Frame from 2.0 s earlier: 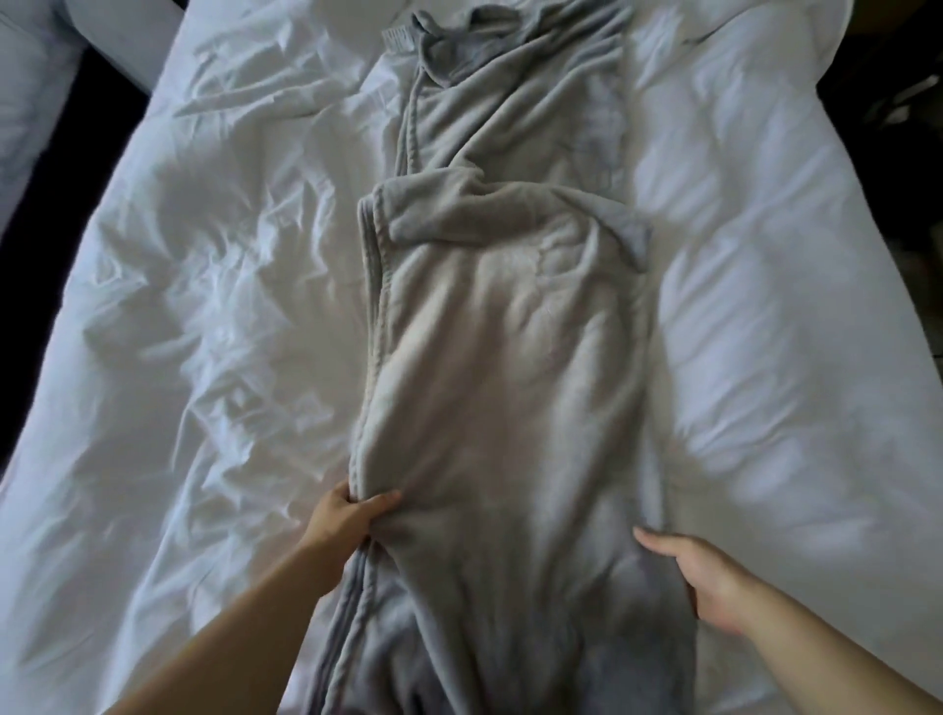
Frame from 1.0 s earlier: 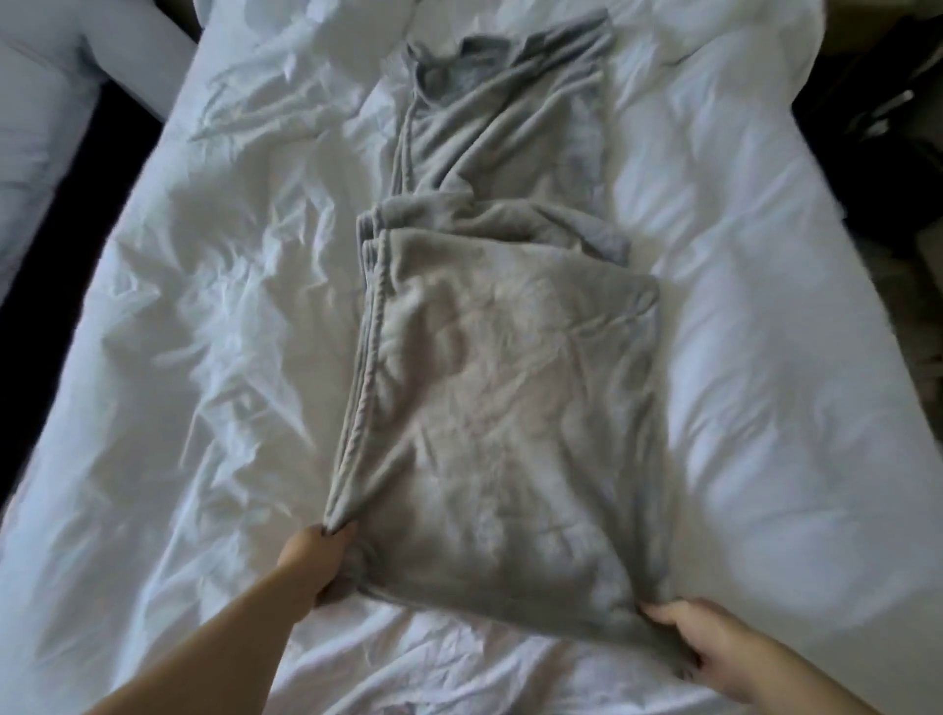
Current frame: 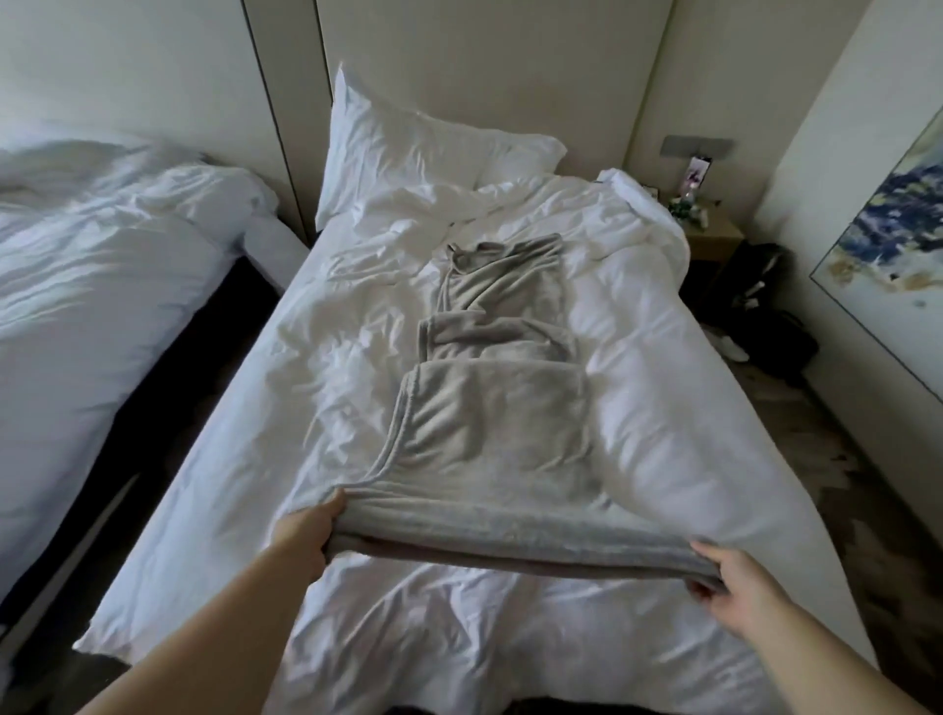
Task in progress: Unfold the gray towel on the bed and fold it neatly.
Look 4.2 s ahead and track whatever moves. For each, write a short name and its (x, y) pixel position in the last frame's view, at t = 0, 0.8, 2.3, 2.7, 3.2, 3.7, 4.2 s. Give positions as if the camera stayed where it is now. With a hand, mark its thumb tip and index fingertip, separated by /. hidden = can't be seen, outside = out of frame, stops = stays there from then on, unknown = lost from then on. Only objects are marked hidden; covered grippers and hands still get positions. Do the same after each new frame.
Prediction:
gray towel: (498, 405) (531, 637) (502, 548) (510, 458) (511, 463) (511, 478) (509, 485)
left hand: (344, 488)/(340, 506) outside (293, 668)/(307, 650) (375, 533)/(372, 520) (387, 519)/(365, 516) (382, 666)/(364, 690) (396, 637)/(410, 651)
right hand: (684, 548)/(687, 546) outside outside (673, 523)/(676, 536) (636, 511)/(639, 525) (630, 669)/(631, 674) (629, 668)/(623, 666)

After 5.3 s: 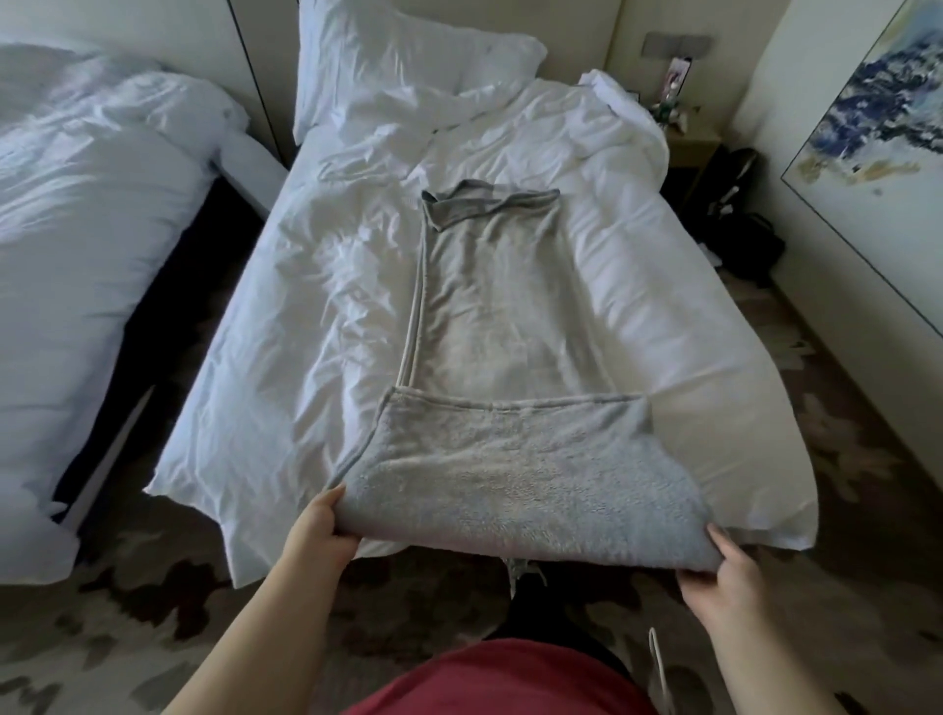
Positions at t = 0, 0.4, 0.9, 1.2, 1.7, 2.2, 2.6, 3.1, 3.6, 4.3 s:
gray towel: (508, 383) (508, 374) (506, 291) (507, 291) (502, 301) (504, 289) (512, 216) (527, 329) (525, 411) (529, 345)
left hand: (351, 483)/(352, 477) (345, 464)/(357, 449) (376, 304)/(384, 292) (389, 298)/(391, 310) (410, 392)/(399, 404) (430, 337)/(433, 365) (425, 209)/(421, 226) (435, 366)/(431, 381) (426, 473)/(416, 480) (425, 350)/(422, 369)
right hand: (701, 521)/(689, 501) (703, 489)/(698, 476) (670, 302)/(667, 303) (615, 297)/(605, 311) (604, 383)/(604, 391) (601, 371)/(586, 373) (639, 206)/(632, 202) (669, 375)/(663, 368) (694, 499)/(695, 489) (688, 373)/(675, 377)

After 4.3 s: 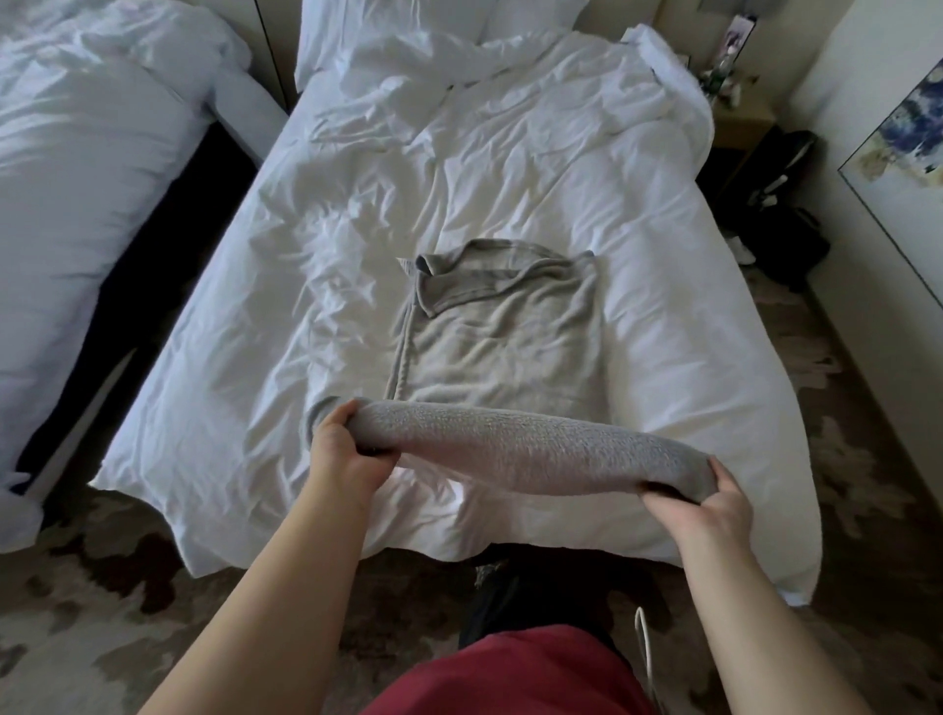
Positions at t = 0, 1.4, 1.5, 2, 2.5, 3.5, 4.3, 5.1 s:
gray towel: (508, 383) (515, 351) (515, 351) (510, 339) (498, 322) (502, 363) (504, 382) (511, 370)
left hand: (375, 392)/(375, 408) (453, 288)/(450, 291) (451, 280)/(452, 285) (430, 287)/(418, 293) (403, 272)/(405, 280) (399, 341)/(397, 363) (397, 367)/(398, 387) (465, 333)/(463, 372)
right hand: (692, 447)/(675, 445) (543, 291)/(546, 284) (536, 280)/(538, 269) (464, 265)/(447, 250) (446, 229)/(454, 235) (459, 353)/(443, 344) (523, 382)/(527, 377) (573, 298)/(572, 299)

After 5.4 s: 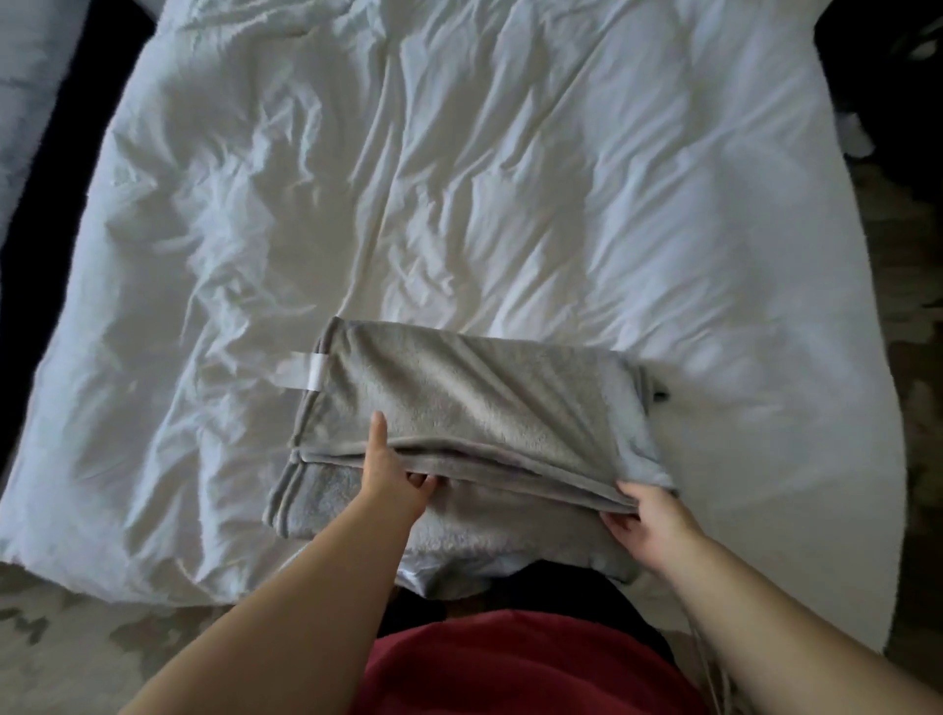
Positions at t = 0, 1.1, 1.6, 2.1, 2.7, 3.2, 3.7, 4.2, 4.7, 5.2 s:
gray towel: (479, 442) (479, 452) (479, 449) (474, 450) (476, 457) (469, 446) (370, 444) (385, 441) (361, 444) (380, 447)
left hand: (387, 403)/(407, 442) (312, 467)/(282, 474) (459, 384)/(439, 353) (466, 387)/(449, 349) (457, 435)/(445, 402) (473, 486)/(483, 460) (234, 449)/(279, 434) (339, 465)/(328, 439) (277, 440)/(273, 417) (326, 443)/(303, 419)
right hand: (610, 481)/(605, 476) (642, 479)/(628, 475) (627, 378)/(632, 400) (492, 388)/(493, 354) (624, 447)/(621, 462) (564, 424)/(551, 426) (283, 435)/(300, 417) (342, 365)/(349, 301) (314, 332)/(330, 333) (334, 406)/(313, 388)

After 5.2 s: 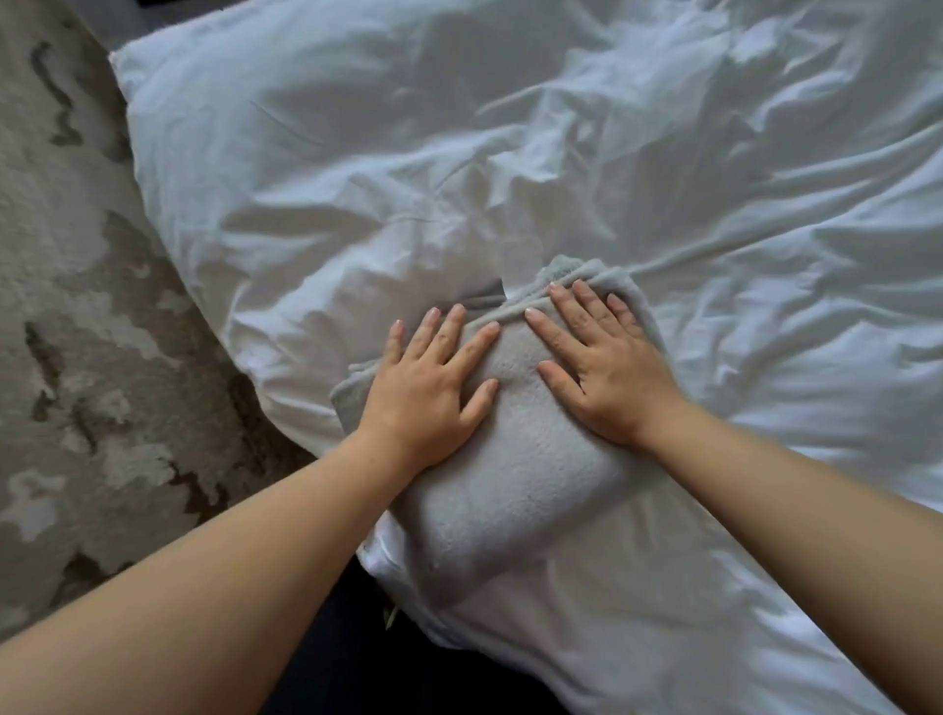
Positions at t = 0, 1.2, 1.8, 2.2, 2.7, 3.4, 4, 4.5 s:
gray towel: (508, 427) (499, 395) (529, 431) (513, 431) (524, 425) (515, 433) (529, 399) (523, 423)
left hand: (494, 380)/(492, 322) (478, 368)/(474, 324) (559, 334)/(604, 277) (563, 357)/(594, 318) (561, 365)/(583, 326) (469, 427)/(510, 388) (464, 404)/(498, 370) (507, 367)/(479, 315)
right hand: (543, 362)/(533, 309) (518, 346)/(515, 299) (680, 425)/(718, 412) (616, 433)/(653, 427) (604, 428)/(643, 422) (495, 484)/(542, 457) (482, 457)/(532, 437) (523, 476)/(579, 483)

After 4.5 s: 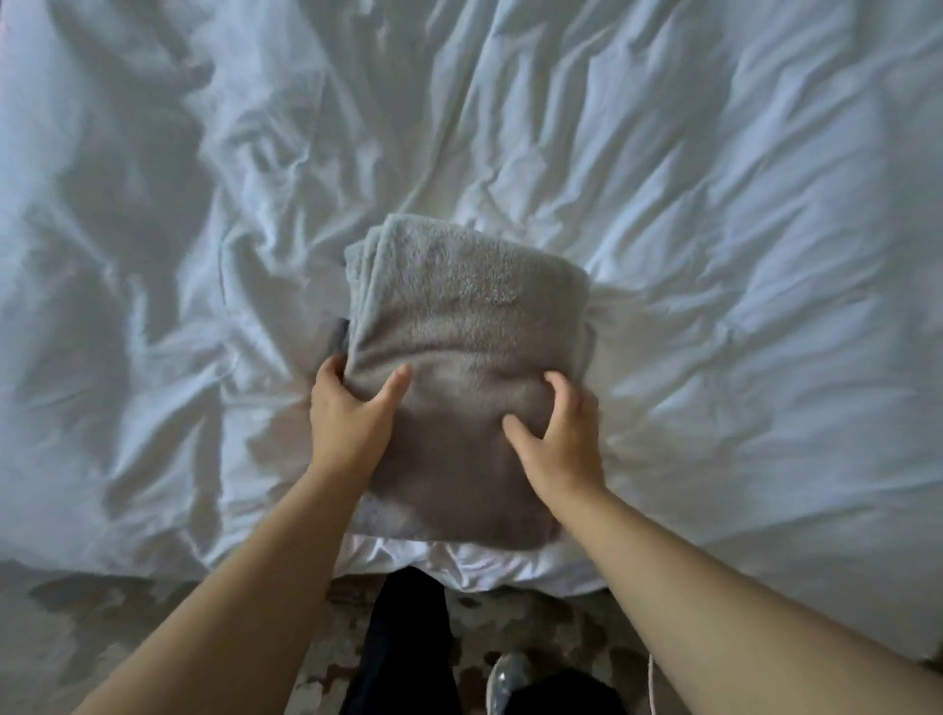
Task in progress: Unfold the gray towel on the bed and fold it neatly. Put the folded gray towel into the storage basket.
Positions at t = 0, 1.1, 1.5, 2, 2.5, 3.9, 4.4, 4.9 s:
gray towel: (464, 383) outside hidden hidden hidden hidden hidden hidden

